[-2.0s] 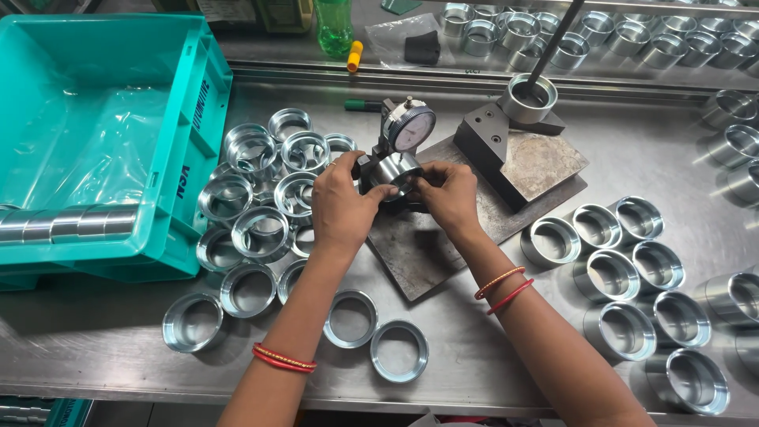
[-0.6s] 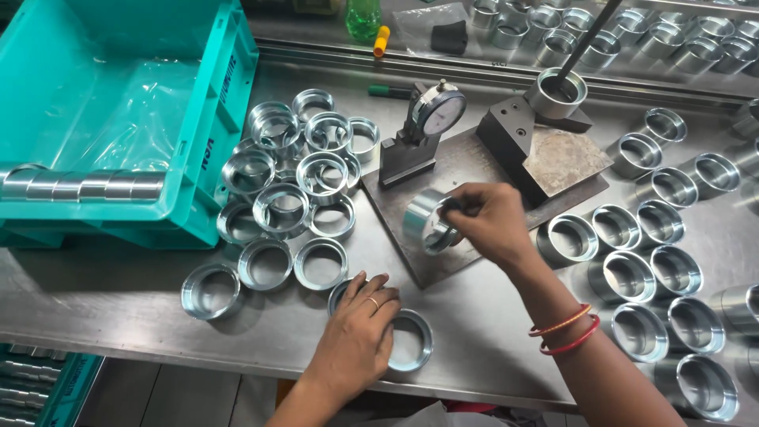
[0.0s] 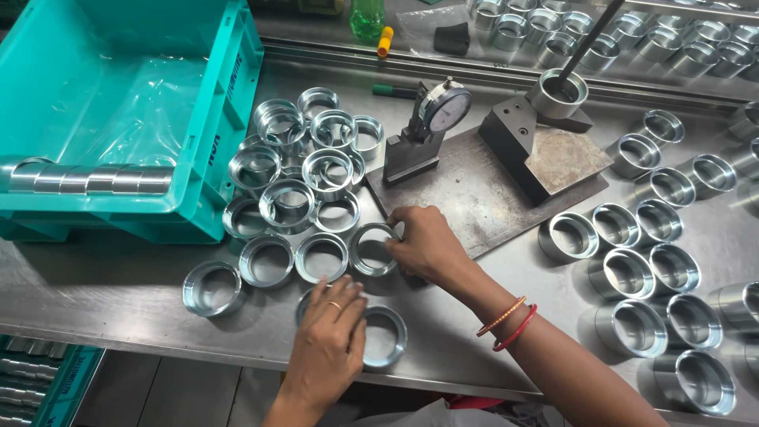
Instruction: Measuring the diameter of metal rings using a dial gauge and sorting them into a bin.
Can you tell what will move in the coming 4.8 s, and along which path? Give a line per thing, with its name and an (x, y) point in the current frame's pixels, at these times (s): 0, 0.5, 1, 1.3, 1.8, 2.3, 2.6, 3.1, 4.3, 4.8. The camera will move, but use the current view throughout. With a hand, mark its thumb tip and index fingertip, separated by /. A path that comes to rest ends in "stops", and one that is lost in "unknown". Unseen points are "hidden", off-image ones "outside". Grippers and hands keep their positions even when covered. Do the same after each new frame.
shiny metal ring: (569, 237) (569, 237) (559, 269) (467, 220) (403, 165) (418, 157) (423, 154) (425, 156) (399, 306) (399, 306)
shiny metal ring: (614, 227) (614, 227) (614, 227) (614, 227) (614, 227) (614, 227) (614, 227) (614, 227) (614, 227) (542, 253)
shiny metal ring: (320, 311) (277, 311) stops
shiny metal ring: (378, 336) (337, 321) stops
left hand: (361, 319)/(366, 300) (322, 310)/(325, 286) (382, 256)/(380, 236) (436, 250)/(442, 201) (393, 184)/(382, 158) (425, 168)/(390, 132) (430, 163)/(390, 139) (435, 163)/(390, 145) (410, 195)/(390, 175) (409, 204)/(393, 181)
right hand: (389, 240)/(389, 226) (423, 252)/(418, 239) (552, 286)/(558, 269) (481, 246)/(478, 225) (428, 167)/(424, 153) (438, 162)/(434, 157) (440, 163)/(436, 159) (441, 166)/(438, 160) (493, 253)/(496, 242) (545, 270)/(553, 257)

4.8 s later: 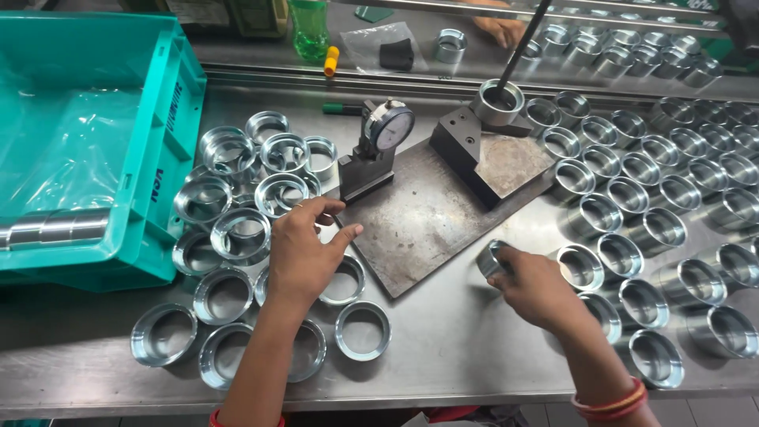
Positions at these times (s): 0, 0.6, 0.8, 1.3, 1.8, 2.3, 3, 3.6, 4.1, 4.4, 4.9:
shiny metal ring: (496, 259) (358, 190) (358, 180) (371, 172) (377, 168) (381, 168) (304, 263) (297, 258) (291, 254) stops
shiny metal ring: (578, 268) (578, 268) (578, 268) (578, 268) (578, 268) (578, 268) (578, 268) (571, 267) (428, 230) (368, 196) (360, 175)
left hand: (359, 228)/(341, 206) (343, 215)/(337, 190) (347, 205)/(335, 179) (373, 188)/(339, 152) (379, 184)/(343, 159) (384, 179)/(349, 157) (305, 207)/(282, 186) (345, 213)/(324, 193) (387, 250)/(382, 214) (350, 220)/(345, 198) (352, 197)/(328, 165)
right hand: (499, 275)/(506, 261) (380, 195)/(374, 171) (382, 183)/(376, 169) (393, 177)/(389, 168) (395, 176)/(391, 166) (396, 170)/(392, 160) (323, 253)/(335, 248) (537, 288)/(563, 295) (440, 255)/(436, 233) (385, 209)/(376, 182) (383, 180)/(378, 171)

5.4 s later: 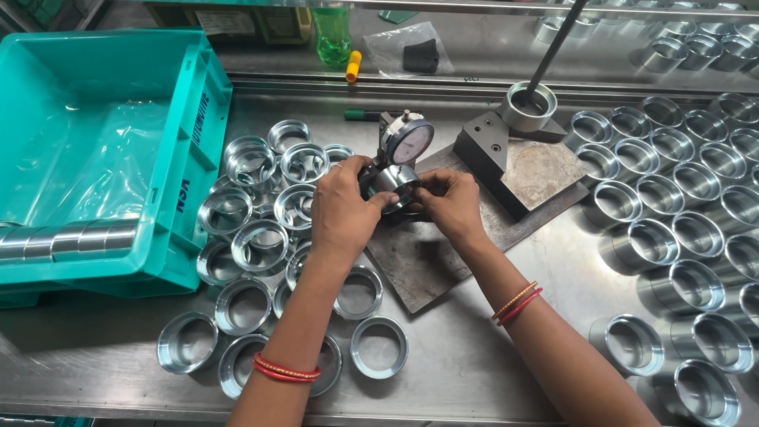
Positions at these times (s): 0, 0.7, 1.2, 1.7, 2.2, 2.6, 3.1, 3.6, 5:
shiny metal ring: (394, 185) (402, 185) (403, 185) (404, 185) (412, 208) (297, 355) (250, 315) (252, 308) (235, 313)
shiny metal ring: (614, 204) (614, 204) (614, 204) (614, 204) (614, 204) (614, 204) (614, 204) (618, 249) (371, 200)
left hand: (395, 198)/(368, 163) (408, 194)/(372, 170) (409, 196)/(372, 172) (411, 195)/(372, 170) (356, 192)/(324, 176) (228, 287)/(207, 278) (240, 313)/(225, 303) (251, 289)/(228, 290) (363, 225)/(348, 201)
right hand: (417, 190)/(413, 183) (421, 188)/(417, 181) (423, 188)/(418, 178) (423, 188)/(419, 175) (432, 201)/(434, 194) (320, 329)/(323, 328) (307, 310)/(312, 296) (606, 254)/(622, 221) (400, 198)/(394, 184)

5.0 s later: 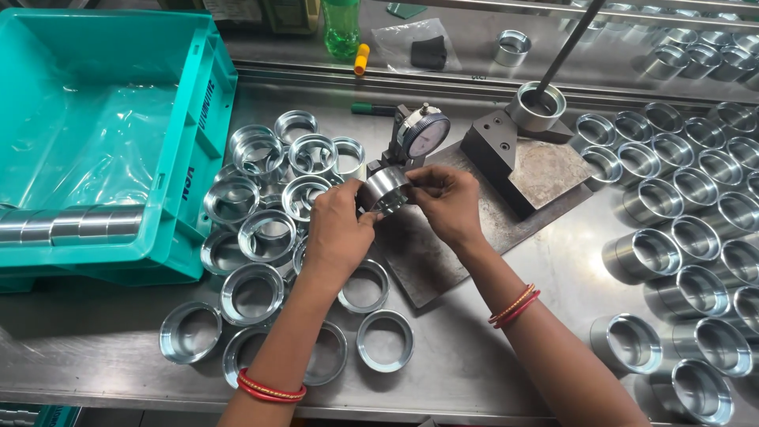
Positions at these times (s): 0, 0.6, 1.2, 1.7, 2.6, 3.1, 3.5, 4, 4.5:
shiny metal ring: (385, 190) (397, 181) (404, 178) (405, 179) (397, 284) (350, 299) stops
shiny metal ring: (627, 344) (627, 344) (627, 344) (627, 344) (627, 344) (627, 344) (627, 344) (627, 344) (534, 278)
left hand: (378, 214)/(363, 189) (406, 196)/(376, 153) (417, 191)/(376, 156) (418, 190)/(376, 156) (303, 245)/(292, 223) (276, 323)/(288, 276) (317, 284)/(309, 253) (323, 303)/(338, 261) (425, 285)/(422, 255)
right hand: (412, 190)/(407, 175) (421, 190)/(416, 184) (423, 190)/(419, 185) (427, 186)/(421, 177) (416, 259)/(415, 253) (381, 291)/(393, 287) (681, 297)/(673, 267) (613, 357)/(632, 342) (543, 296)/(541, 263)

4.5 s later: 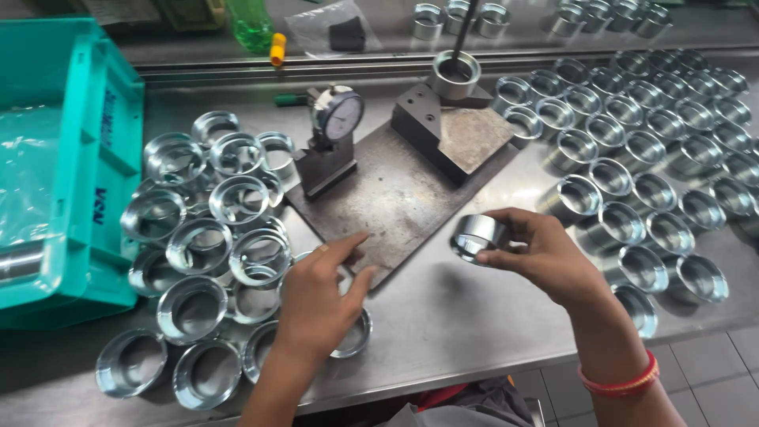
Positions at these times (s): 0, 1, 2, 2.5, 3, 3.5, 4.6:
shiny metal ring: (476, 237) (318, 180) (330, 166) (332, 166) (329, 164) (447, 300) (402, 324)
shiny metal ring: (574, 198) (574, 198) (574, 198) (574, 198) (574, 198) (574, 198) (493, 215)
left hand: (365, 262)/(358, 233) (311, 201)/(291, 181) (339, 178)/(288, 162) (342, 177)/(287, 163) (343, 173)/(288, 163) (334, 239)/(299, 218) (364, 258)/(341, 231)
right hand: (483, 252)/(478, 222) (347, 178)/(338, 167) (355, 178)/(347, 166) (356, 179)/(350, 165) (350, 163)/(348, 155) (455, 279)/(461, 281) (494, 226)/(491, 211)

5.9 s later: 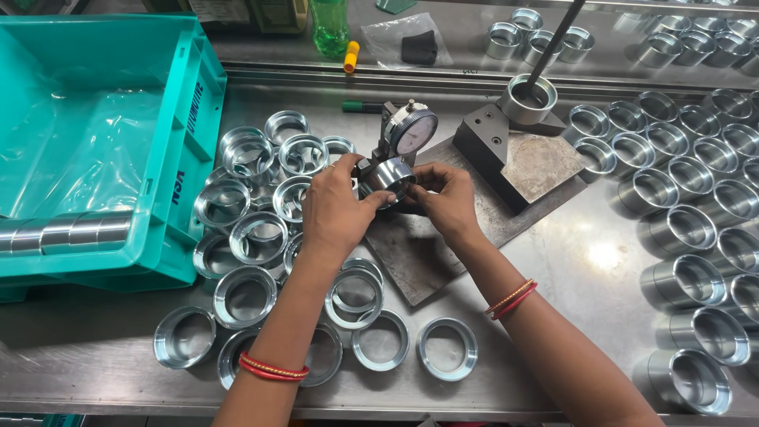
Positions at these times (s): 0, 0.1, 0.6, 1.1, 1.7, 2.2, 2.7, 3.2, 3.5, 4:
shiny metal ring: (389, 180) (391, 179) (395, 176) (397, 175) (402, 175) (507, 265) (475, 314) (470, 305) (473, 303) (473, 298)
left hand: (393, 197)/(358, 160) (397, 195)/(359, 165) (406, 190)/(361, 173) (411, 187)/(361, 167) (416, 187)/(368, 169) (445, 311)/(399, 249) (404, 344)/(402, 304) (239, 224)/(236, 180) (238, 216)/(237, 178) (253, 304)/(239, 257)
right hand: (408, 186)/(406, 178) (408, 185)/(408, 178) (412, 185)/(411, 178) (411, 183)/(412, 178) (416, 177)/(416, 168) (522, 254)/(526, 245) (486, 310)/(497, 307) (478, 337)/(488, 307) (485, 330)/(493, 310) (486, 320)/(492, 303)

